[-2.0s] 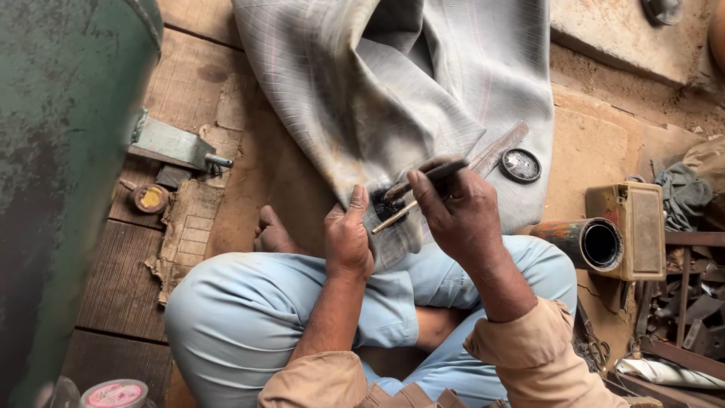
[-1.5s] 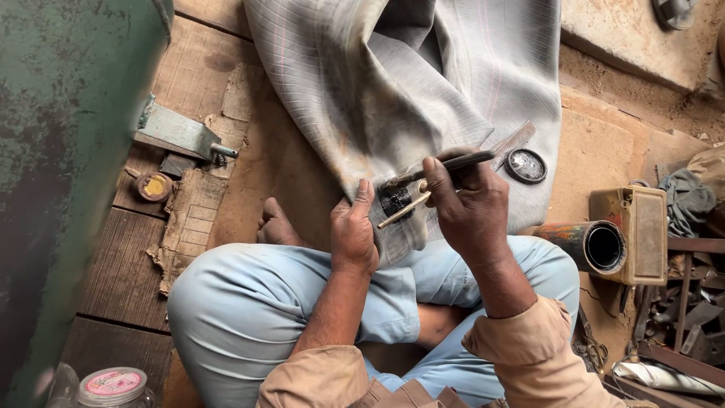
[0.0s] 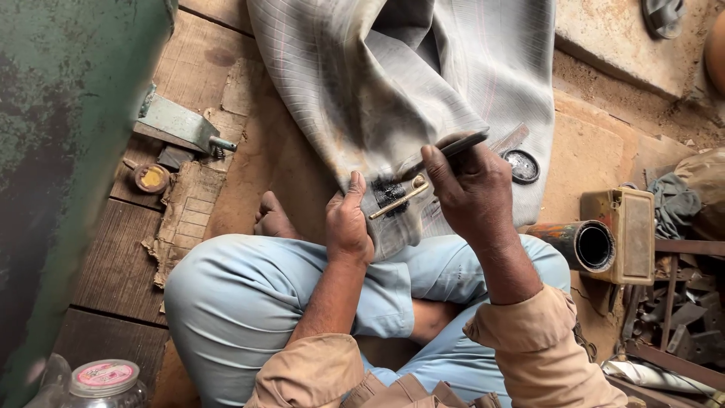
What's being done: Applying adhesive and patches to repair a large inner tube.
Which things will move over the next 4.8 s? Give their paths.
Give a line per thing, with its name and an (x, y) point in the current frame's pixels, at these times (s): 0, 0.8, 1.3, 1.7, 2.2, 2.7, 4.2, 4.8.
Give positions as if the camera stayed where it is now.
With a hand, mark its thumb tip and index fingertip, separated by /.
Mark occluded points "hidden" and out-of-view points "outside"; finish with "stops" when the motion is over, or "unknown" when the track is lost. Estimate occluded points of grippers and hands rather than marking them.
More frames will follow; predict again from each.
black-handled brush: (442, 154) (421, 153) (425, 147) (438, 146) (419, 149) (501, 180) (445, 242) (441, 241)
right hand: (430, 150)/(438, 153) (411, 139)/(423, 146) (412, 140)/(419, 145) (428, 133)/(436, 140) (407, 143)/(414, 148) (476, 173)/(479, 176) (436, 243)/(442, 235) (434, 238)/(440, 232)

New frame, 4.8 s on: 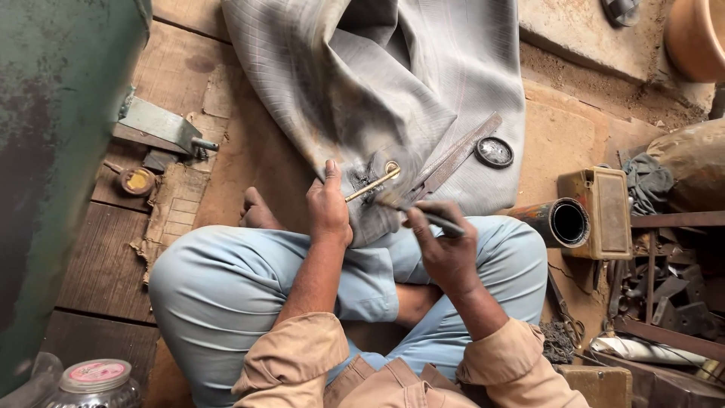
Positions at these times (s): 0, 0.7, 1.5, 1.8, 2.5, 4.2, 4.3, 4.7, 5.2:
large gray inner tube: (385, 100) (385, 102) (388, 107) (387, 111) (388, 113) (402, 83) stops
black-handled brush: (421, 215) (467, 196) (454, 115) (441, 126) (458, 114) (704, 289) (680, 301) (678, 306) (645, 280)
left hand: (328, 162)/(345, 161) (332, 162)/(346, 161) (360, 155)/(360, 160) (367, 145)/(357, 157) (363, 148)/(345, 162) (303, 137)/(307, 143) (280, 136)/(276, 139) unknown
right hand: (415, 213)/(420, 208) (464, 198)/(469, 190) (460, 113)/(458, 105) (440, 129)/(438, 119) (459, 114)/(459, 109) (724, 287)/outside (715, 301)/(700, 305) (704, 317)/(699, 315) (652, 302)/(654, 298)

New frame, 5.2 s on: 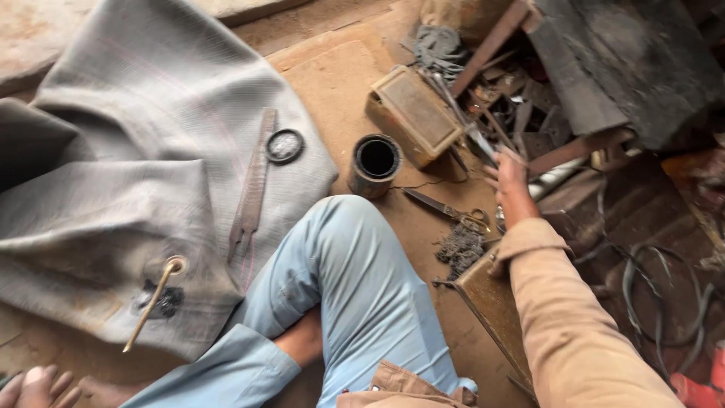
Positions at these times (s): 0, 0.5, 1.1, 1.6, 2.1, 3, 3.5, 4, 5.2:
round can lid: (283, 146) (283, 146) (281, 135) (357, 161) hidden hidden (351, 182) (351, 182) (375, 161)
left hand: (23, 359)/(46, 356) (41, 374)/(21, 380) (37, 362)/(13, 371) (29, 371)/(4, 379) (36, 368)/(12, 375) (35, 379)/(8, 390) (29, 391)/outside outside (387, 183)/(368, 132)
right hand: (498, 155)/(499, 147) (283, 154)/(284, 133) (270, 164)/(270, 115) (344, 181)/(372, 150) (332, 192)/(344, 137) (312, 154)/(326, 128) (321, 128)/(343, 88) (348, 169)/(365, 137) (439, 187)/(432, 184)

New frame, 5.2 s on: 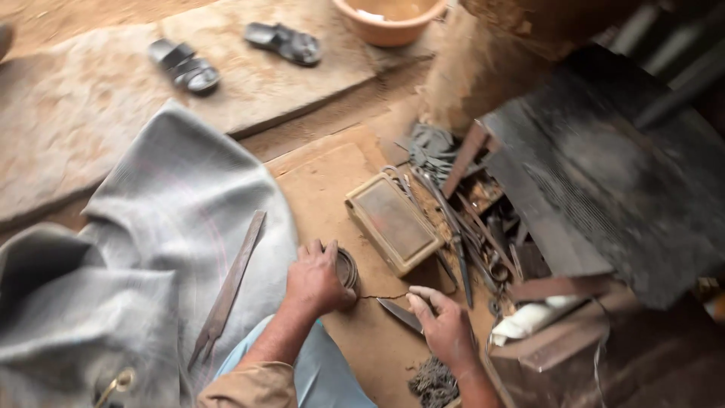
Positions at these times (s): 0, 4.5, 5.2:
left hand: (348, 298)/(331, 240) (370, 174)/(360, 189) outside/(342, 404)
right hand: (413, 298)/(413, 288) (411, 386)/(386, 352) (456, 382)/(473, 353)

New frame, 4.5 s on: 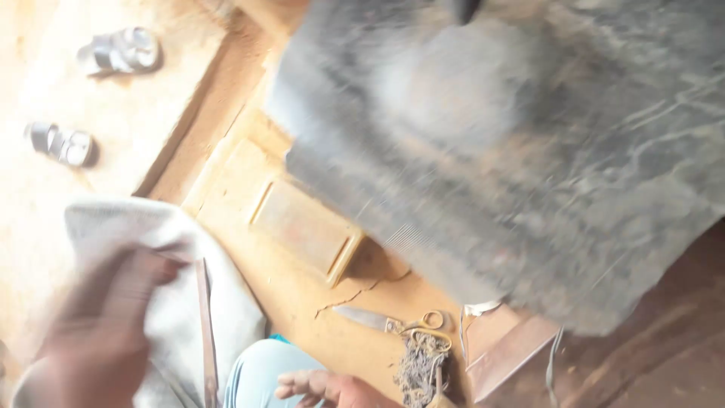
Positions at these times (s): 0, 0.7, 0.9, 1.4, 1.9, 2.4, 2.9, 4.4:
tin box with hinged lid: (308, 232) (308, 232) (308, 232) (344, 219) (339, 212) stops
black rubber patch strip with white backing: hidden hidden hidden hidden hidden hidden (307, 206) outside
left hand: (151, 260)/(171, 263) outside outside outside outside outside outside outside
right hand: outside/(285, 384) (387, 360)/(393, 328) (375, 305)/(377, 258) (398, 208)/(405, 170) (371, 190)/(372, 182) (380, 189)/(381, 176) (337, 224)/(340, 214) outside

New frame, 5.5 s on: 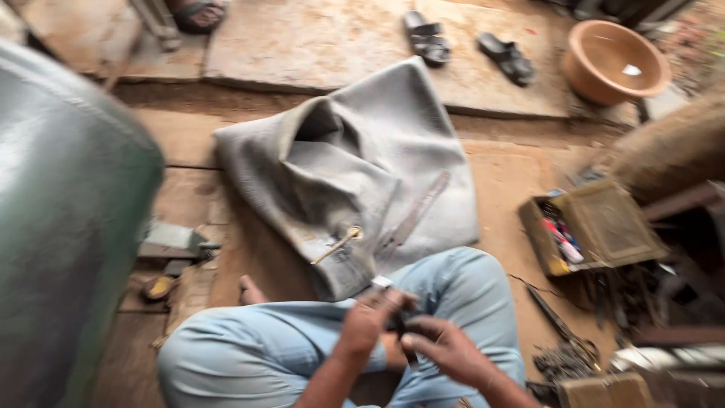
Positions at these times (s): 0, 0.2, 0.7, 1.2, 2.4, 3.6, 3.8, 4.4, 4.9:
large gray inner tube: (351, 170) (351, 170) (351, 170) (351, 170) (351, 170) (351, 170) (354, 169) (368, 167) (350, 165)
flat metal file: (417, 212) (417, 212) (417, 212) (420, 195) (699, 375) hidden hidden hidden hidden
black rubber patch strip with white backing: (397, 317) (295, 269) (238, 214) (239, 221) (219, 259) (271, 272) (281, 281) (314, 260) (314, 266)
left hand: (396, 295)/(410, 299) (295, 261)/(308, 263) (258, 201)/(254, 200) (258, 212)/(254, 210) (221, 221)/(221, 217) (274, 235)/(274, 244) (286, 249)/(286, 257) (329, 249)/(328, 247) (321, 249)/(323, 248)
right hand: (408, 342)/(403, 337) (499, 284)/(499, 279) (478, 214)/(482, 210) (393, 208)/(429, 204) (680, 372)/(657, 367) (551, 250)/(554, 263) (472, 233)/(485, 252) (504, 126)/(511, 131) (607, 322)/(623, 319)

